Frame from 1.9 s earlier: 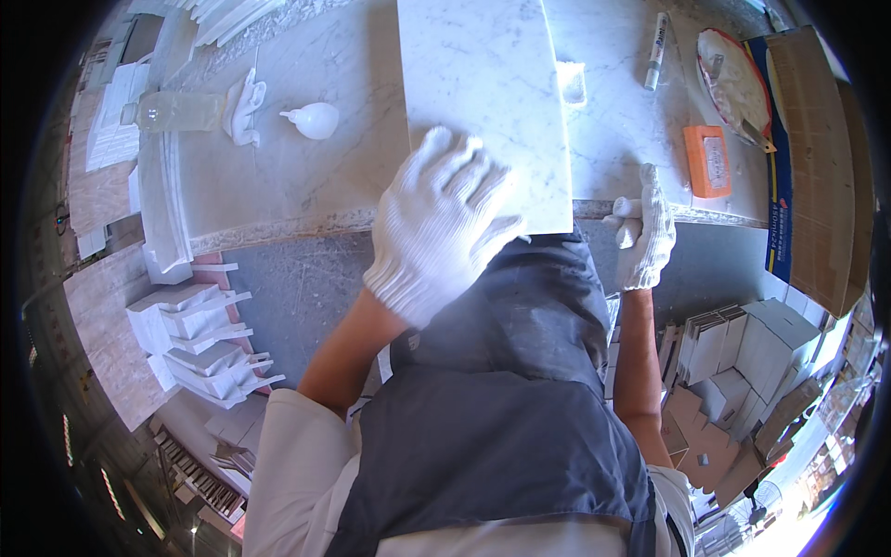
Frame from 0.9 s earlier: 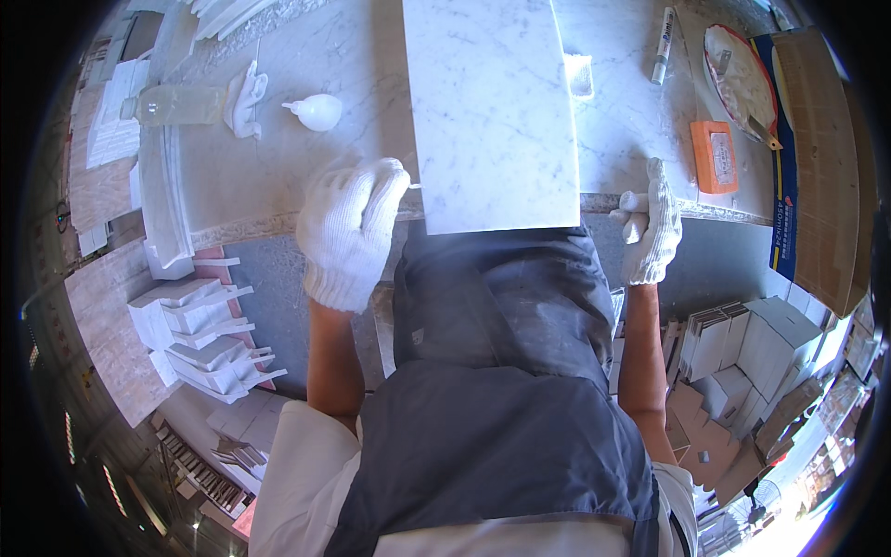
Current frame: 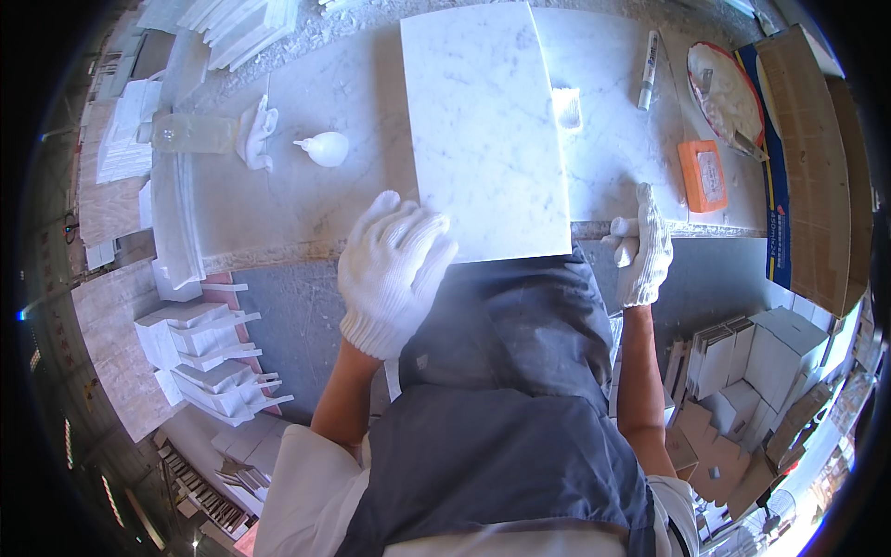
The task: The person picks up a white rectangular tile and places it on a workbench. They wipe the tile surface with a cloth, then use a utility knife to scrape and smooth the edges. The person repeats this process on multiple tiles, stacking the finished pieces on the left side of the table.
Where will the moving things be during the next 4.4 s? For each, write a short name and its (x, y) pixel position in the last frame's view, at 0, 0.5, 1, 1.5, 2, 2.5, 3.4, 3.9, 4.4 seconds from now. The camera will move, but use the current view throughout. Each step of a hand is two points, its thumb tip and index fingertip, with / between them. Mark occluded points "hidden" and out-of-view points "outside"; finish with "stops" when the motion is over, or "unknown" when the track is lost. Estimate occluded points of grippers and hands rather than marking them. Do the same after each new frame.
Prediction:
white rectangular marble tile: (484, 123) (484, 123) (484, 123) (484, 123) (484, 123) (484, 123) (485, 125) (476, 128) (447, 124)
left hand: (434, 245)/(432, 220) (502, 209)/(493, 156) (461, 70)/(437, 41) (434, 156)/(434, 145) (518, 170)/(516, 123) (565, 208)/(573, 153) (437, 240)/(412, 206) (436, 197)/(402, 183) (393, 184)/(384, 172)
right hand: (608, 232)/(644, 189) (606, 240)/(642, 189) (609, 240)/(640, 191) (598, 234)/(641, 192) (606, 240)/(642, 191) (630, 225)/(641, 192) (565, 255)/(583, 212) (526, 243)/(550, 199) (493, 253)/(517, 210)

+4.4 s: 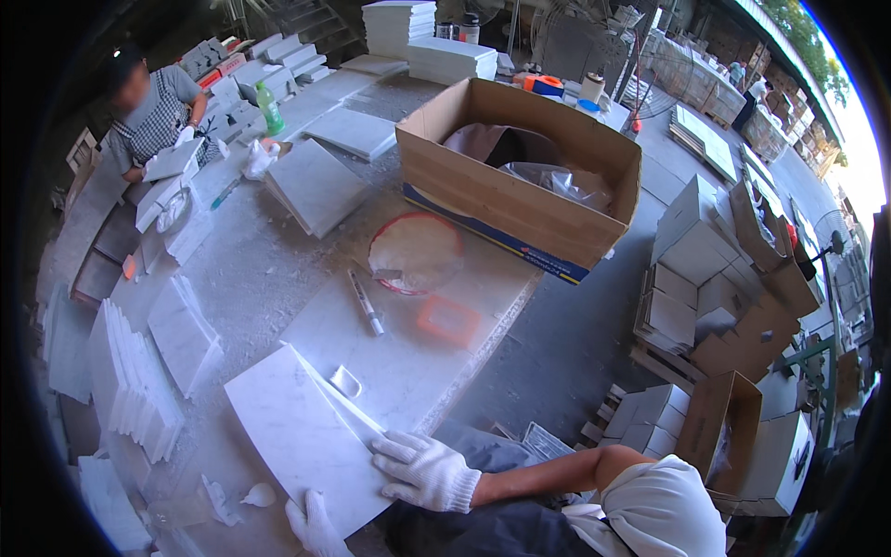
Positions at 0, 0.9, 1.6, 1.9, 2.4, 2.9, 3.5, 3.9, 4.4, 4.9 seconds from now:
white rectangular marble tile: (306, 440) (306, 437) (236, 429) (132, 402) (103, 359) (107, 369) (107, 369) (107, 369) (107, 369) hidden
left hand: (312, 492)/(305, 487) (296, 486)/(302, 485) (215, 470)/(224, 467) (114, 437)/(120, 424) (87, 381)/(95, 378) (75, 381)/(69, 374) (365, 508)/(347, 490) (403, 481)/(381, 454) (418, 493)/(382, 466) (414, 510)/(385, 489)
right hand: (388, 489)/(379, 457) (388, 401)/(378, 380) (396, 405)/(381, 395) (402, 404)/(384, 396) (415, 405)/(394, 397) (408, 403)/(392, 395) (394, 446)/(380, 428) (409, 458)/(394, 442) (429, 491)/(412, 481) (416, 509)/(407, 485)

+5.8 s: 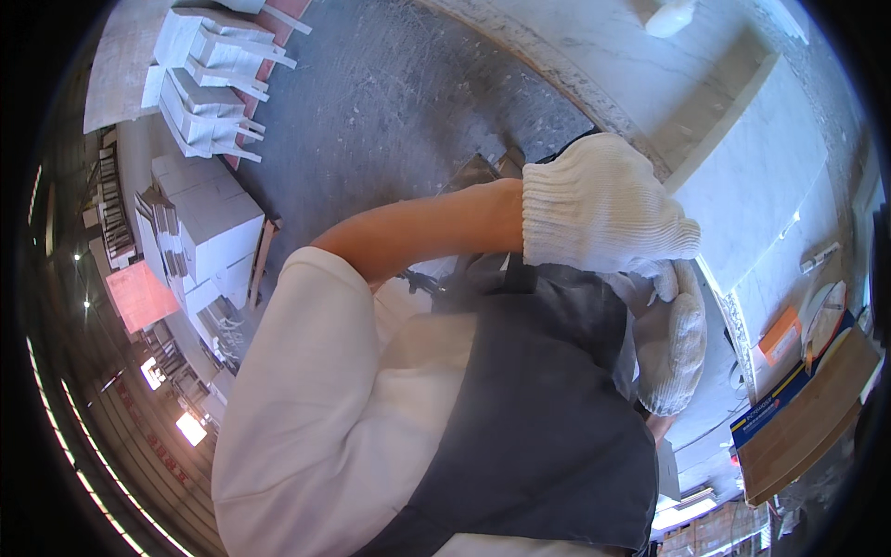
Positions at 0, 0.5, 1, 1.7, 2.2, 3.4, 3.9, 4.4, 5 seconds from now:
left hand: (655, 264)/(659, 242) (608, 260)/(624, 246) (659, 267)/(699, 225) (811, 182)/(824, 148) (759, 154)/(780, 107) (686, 310)/(731, 275) (679, 294)/(710, 285) (698, 247)/(734, 220) (699, 242)/(736, 218)
right hand: (687, 301)/(659, 251) (639, 306)/(628, 263) (679, 307)/(681, 269) (753, 263)/(772, 253) (755, 263)/(772, 254) (756, 262)/(771, 253) (747, 250)/(774, 242) (755, 342)/(781, 348) (805, 357)/(809, 356)

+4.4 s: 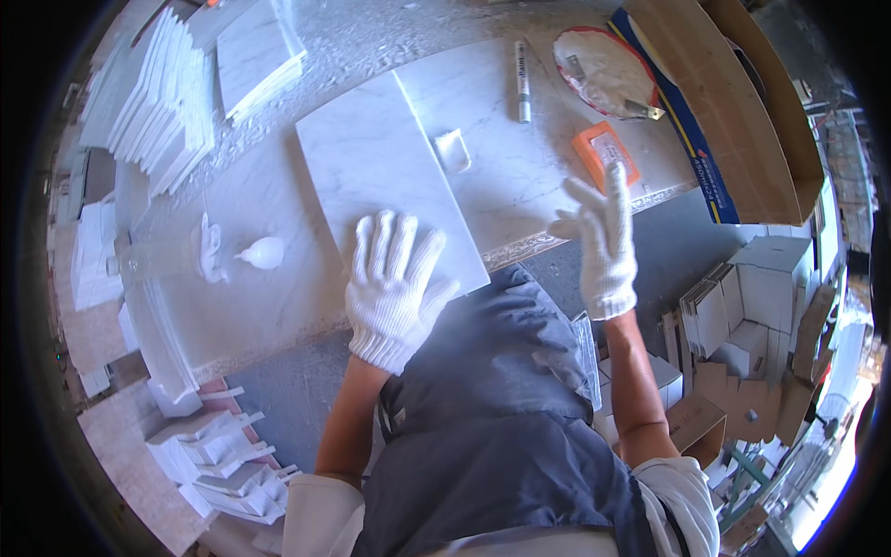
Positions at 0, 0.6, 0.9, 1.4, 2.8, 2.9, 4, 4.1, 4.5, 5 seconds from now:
utility knife blade: (642, 109) (643, 106) (648, 100) (631, 87) (613, 95) (611, 95) (619, 97) (602, 96) (441, 102) (394, 94)
left hand: (451, 281)/(435, 234) (447, 278)/(433, 231) (451, 279)/(436, 232) (453, 279)/(438, 233) (456, 279)/(439, 235) (457, 278)/(439, 234) (447, 272)/(433, 229) (437, 263)/(422, 222) (430, 250)/(413, 213) (428, 254)/(412, 217)
right hand: (584, 216)/(611, 167) (649, 108)/(653, 97) (671, 112)/(665, 97) (659, 101)/(654, 92) (638, 100)/(636, 101) (637, 100)/(635, 102) (646, 110)/(641, 102) (632, 113)/(626, 103) (476, 97)/(469, 113) (424, 96)/(422, 86)

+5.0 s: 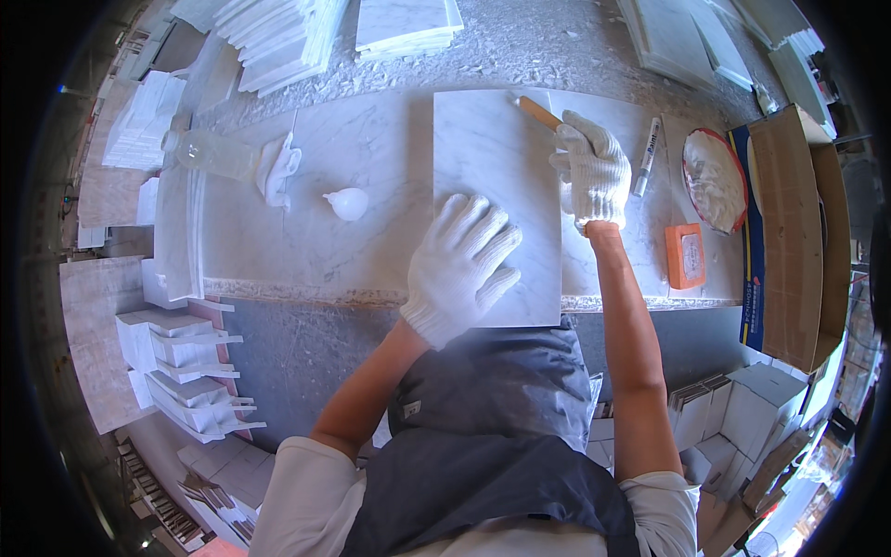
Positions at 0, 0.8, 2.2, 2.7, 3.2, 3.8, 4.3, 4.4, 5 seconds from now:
utility knife blade: (539, 113) (516, 316) hidden (594, 189) (525, 103) (512, 106) (514, 92) (533, 69) (574, 145)
left hand: (513, 275)/(512, 234) (501, 306)/(505, 278) (519, 358)/(515, 329) (488, 255)/(483, 222) (505, 244)/(501, 201) (510, 246)/(502, 204) (507, 242)/(501, 203) (506, 238)/(500, 203) (396, 237)/(358, 222)
right hand: (567, 130)/(566, 118) (533, 324)/(520, 296) (532, 361)/(522, 343) (613, 229)/(601, 190) (547, 120)/(538, 103) (544, 117)/(529, 103) (535, 98)/(527, 85) (559, 89)/(553, 72) (580, 173)/(577, 158)

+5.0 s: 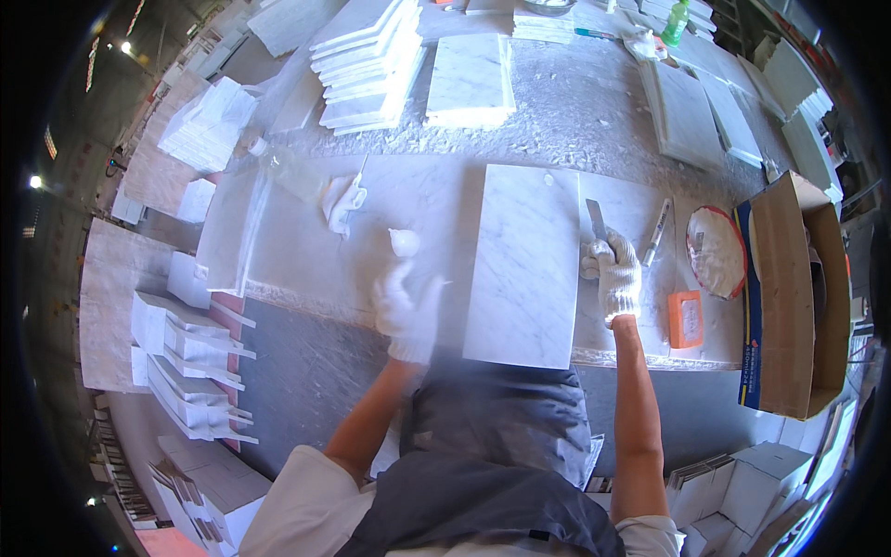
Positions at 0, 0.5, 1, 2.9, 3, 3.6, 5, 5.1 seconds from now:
small white squeeze bottle: (404, 242) (399, 232) (494, 177) (514, 174) (514, 174) (512, 173) (430, 230) (430, 230)
left hand: (437, 281)/(408, 261) (418, 234)/(403, 225) (491, 194)/(484, 165) (503, 177)/(513, 163) (503, 177)/(513, 162) (498, 179)/(504, 161) (494, 268)/(490, 251) (522, 245)/(516, 218)

